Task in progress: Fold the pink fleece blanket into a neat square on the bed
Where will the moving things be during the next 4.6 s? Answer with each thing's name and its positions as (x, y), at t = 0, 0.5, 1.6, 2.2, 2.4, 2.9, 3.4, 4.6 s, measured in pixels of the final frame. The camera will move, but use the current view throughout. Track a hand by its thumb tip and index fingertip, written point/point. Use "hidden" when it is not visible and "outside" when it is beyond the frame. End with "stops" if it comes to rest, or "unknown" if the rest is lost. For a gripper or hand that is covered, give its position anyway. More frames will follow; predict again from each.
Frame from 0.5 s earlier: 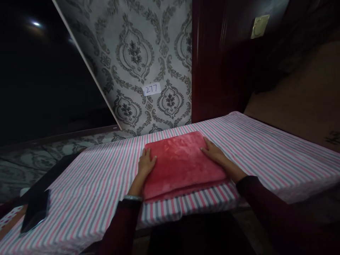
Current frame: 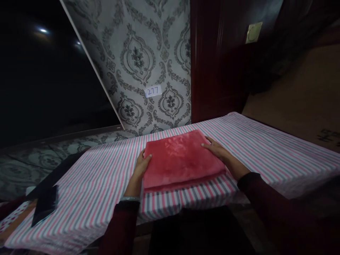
left hand: (154, 152)/(149, 148) (147, 148)/(141, 143) (160, 146)/(158, 142) (160, 146)/(156, 143) (159, 146)/(156, 143) (190, 171)/(189, 158) (189, 170)/(188, 158) (159, 176)/(156, 165)

